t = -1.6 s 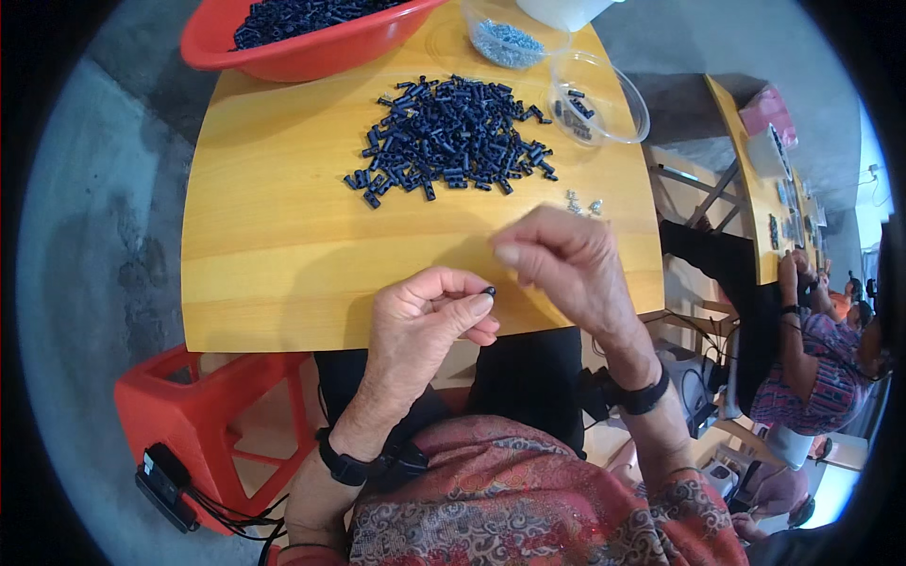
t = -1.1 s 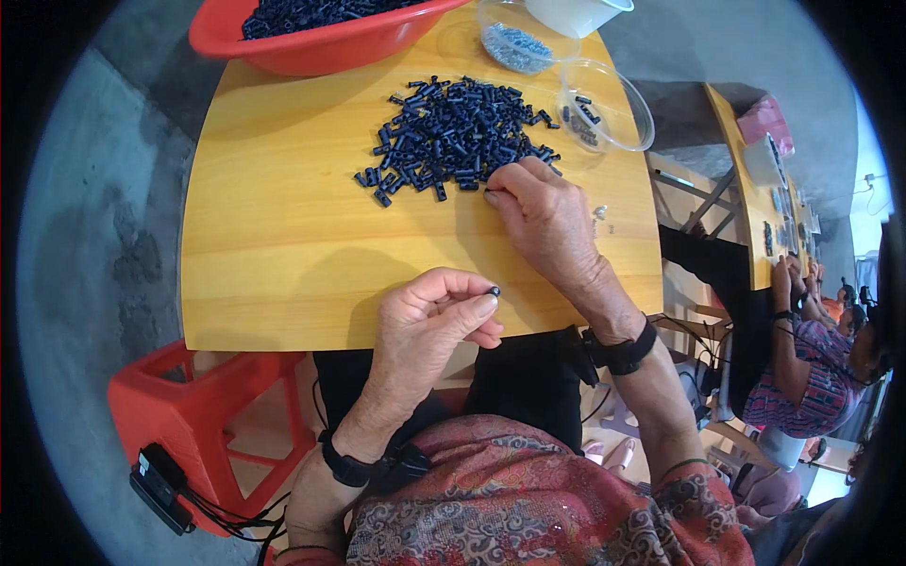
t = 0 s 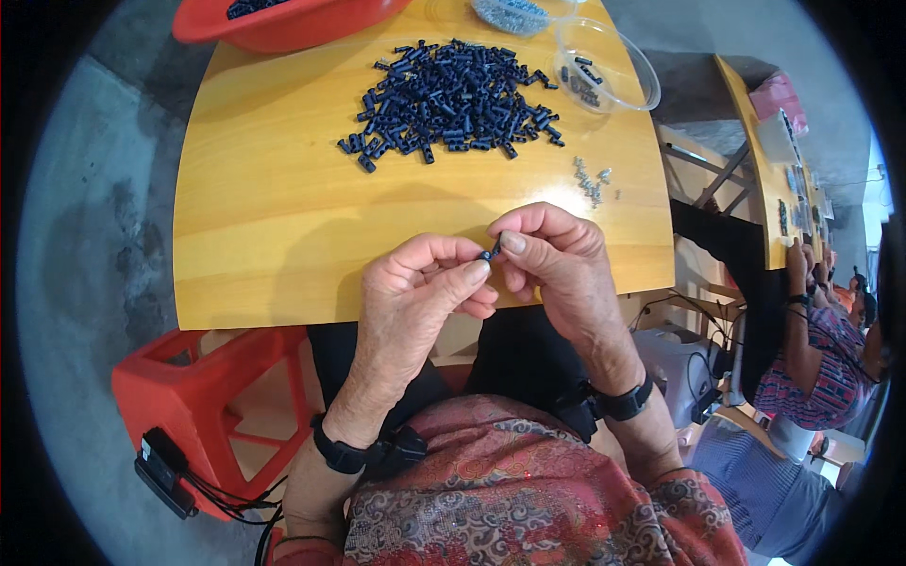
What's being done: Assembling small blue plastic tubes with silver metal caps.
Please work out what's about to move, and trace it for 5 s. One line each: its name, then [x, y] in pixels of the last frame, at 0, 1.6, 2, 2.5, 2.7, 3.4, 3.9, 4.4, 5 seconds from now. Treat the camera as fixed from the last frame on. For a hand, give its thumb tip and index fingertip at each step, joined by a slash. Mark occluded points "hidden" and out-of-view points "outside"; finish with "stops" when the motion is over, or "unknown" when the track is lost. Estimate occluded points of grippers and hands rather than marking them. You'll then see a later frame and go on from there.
dark blue plastic tube: [484, 256] [483, 260] [499, 268] [499, 267] [499, 266] [494, 257] hidden hidden hidden
small dark blue plastic plunger: [497, 245] [486, 258] [502, 265] [502, 265] [501, 265] hidden hidden hidden hidden
left hand: [479, 265]/[480, 254] [478, 265]/[481, 254] [493, 273]/[492, 270] [492, 274]/[496, 266] [491, 271]/[496, 264] [487, 262]/[496, 265] [496, 268]/[503, 274] [485, 268]/[502, 288] [488, 271]/[501, 292]
right hand: [508, 235]/[498, 231] [492, 266]/[492, 243] [494, 298]/[503, 251] [504, 282]/[506, 253] [501, 284]/[503, 254] [497, 285]/[494, 238] [496, 293]/[508, 270] [488, 292]/[510, 277] [490, 300]/[504, 279]

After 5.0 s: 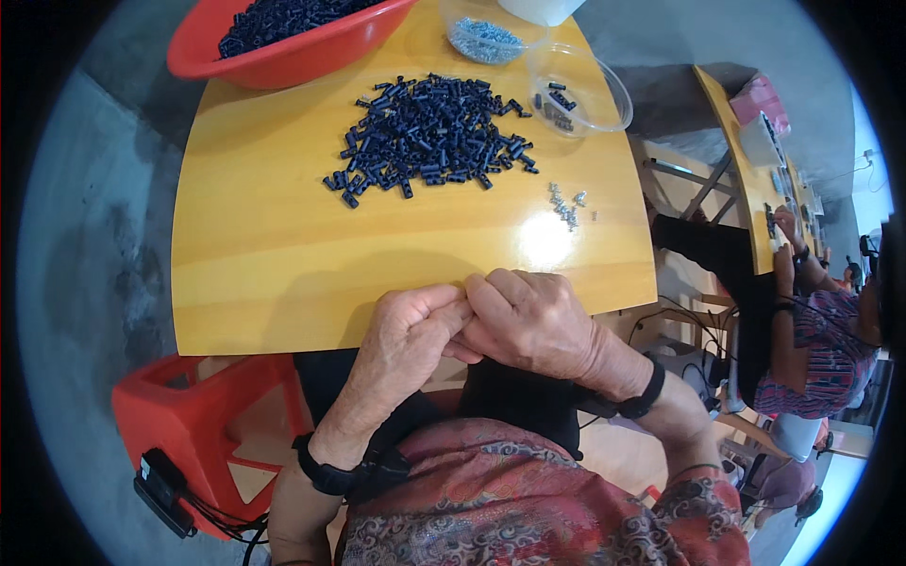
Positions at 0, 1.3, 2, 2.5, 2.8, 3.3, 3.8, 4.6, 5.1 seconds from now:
dark blue plastic tube: [484, 181] [484, 181] [484, 181] [484, 181] [484, 181] [483, 195] [467, 253] [481, 274] [487, 279]
tiny silver metal piece: hidden hidden hidden hidden hidden hidden [591, 212] [593, 213] [581, 246]
left hand: [468, 296]/[482, 315] [387, 203]/[390, 192] [397, 237]/[398, 224] [412, 188]/[401, 185] [410, 194]/[399, 193] [419, 238]/[417, 228] [468, 261]/[467, 248] [475, 281]/[479, 272] [481, 284]/[485, 274]
right hand: [472, 323]/[483, 303] [601, 156]/[598, 143] [572, 200]/[575, 196] [553, 192]/[554, 180] [512, 191]/[514, 182] [494, 204]/[502, 195] [475, 286]/[475, 276] [599, 217]/[600, 213] [587, 247]/[582, 241]

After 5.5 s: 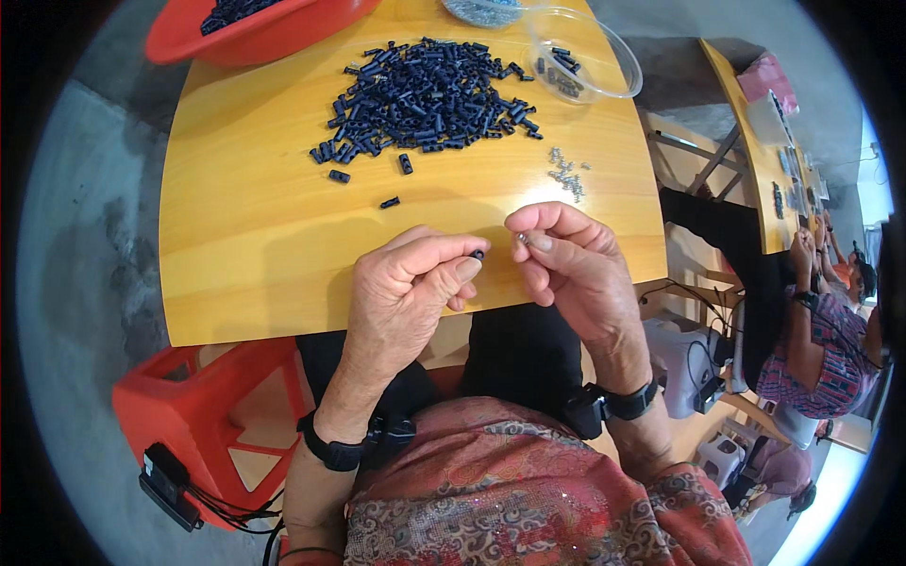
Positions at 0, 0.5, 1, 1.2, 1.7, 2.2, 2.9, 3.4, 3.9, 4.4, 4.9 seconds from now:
dark blue plastic tube: [477, 255] [477, 256] [479, 256] [478, 260] [479, 264] [478, 262] [477, 259] [487, 270] [486, 273] [482, 273] [477, 255]
tiny silver metal piece: [521, 238] [502, 241] [486, 252] [484, 257] [486, 260] [488, 262] [504, 246] [493, 269] hidden hidden hidden
right hand: [541, 232]/[517, 219] [516, 241]/[500, 233] [495, 248]/[493, 238] [491, 251]/[490, 244] [490, 261]/[487, 250] [492, 257]/[488, 249] [517, 238]/[504, 231] [505, 257]/[488, 214] [501, 262]/[484, 226] [488, 263]/[473, 227] [512, 259]/[511, 241]

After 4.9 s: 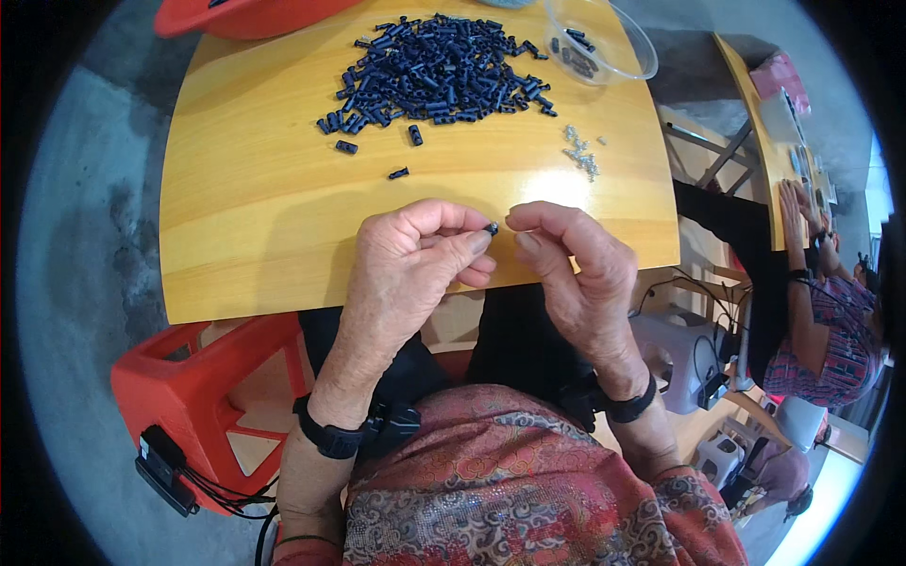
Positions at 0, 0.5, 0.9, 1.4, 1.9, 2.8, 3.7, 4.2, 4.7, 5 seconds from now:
dark blue plastic tube: [491, 229] [485, 235] [451, 234] [407, 233] [436, 231] [469, 245] [469, 230] [468, 220] stops
small dark blue plastic plunger: [398, 173] [398, 173] [398, 173] [401, 173] [477, 204] [478, 242] [475, 224] [474, 213] stops
left hand: [482, 234]/[485, 227] [478, 237]/[482, 233] [473, 237]/[479, 230] [400, 241]/[405, 228] [428, 238]/[431, 226] [462, 249]/[464, 242] [456, 241]/[461, 237] [460, 231]/[466, 219] [447, 223]/[459, 215] [466, 231]/[473, 225]
right hand: [527, 235]/[526, 216] [509, 247]/[508, 236] [497, 265]/[495, 240] [418, 182]/[424, 171] [487, 209]/[483, 193] [495, 239]/[485, 236] [482, 240]/[476, 234] [465, 251]/[475, 185] [470, 239]/[481, 211] [463, 246]/[481, 221]

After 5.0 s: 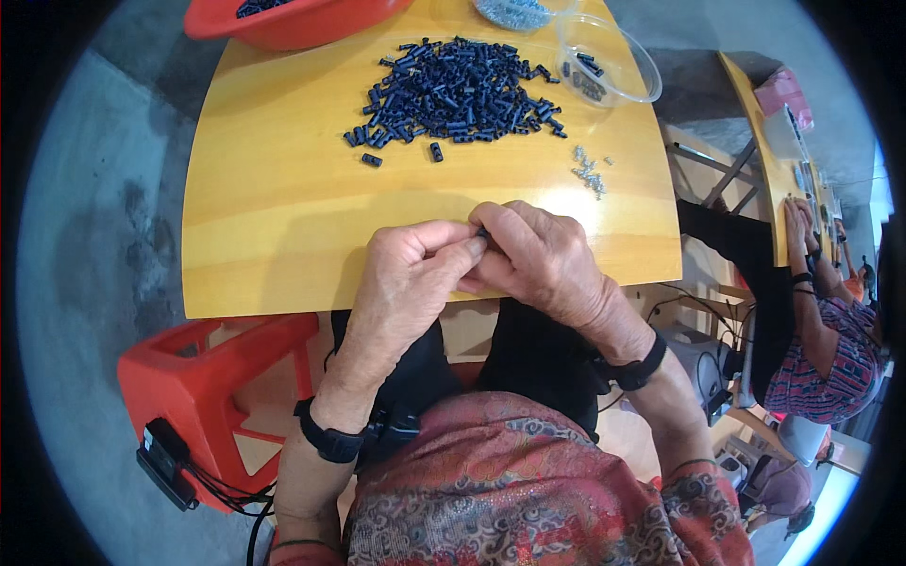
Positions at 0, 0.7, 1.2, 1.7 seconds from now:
right hand: [477, 258]/[494, 235] [470, 268]/[497, 255] [476, 259]/[492, 214] [478, 259]/[485, 226]

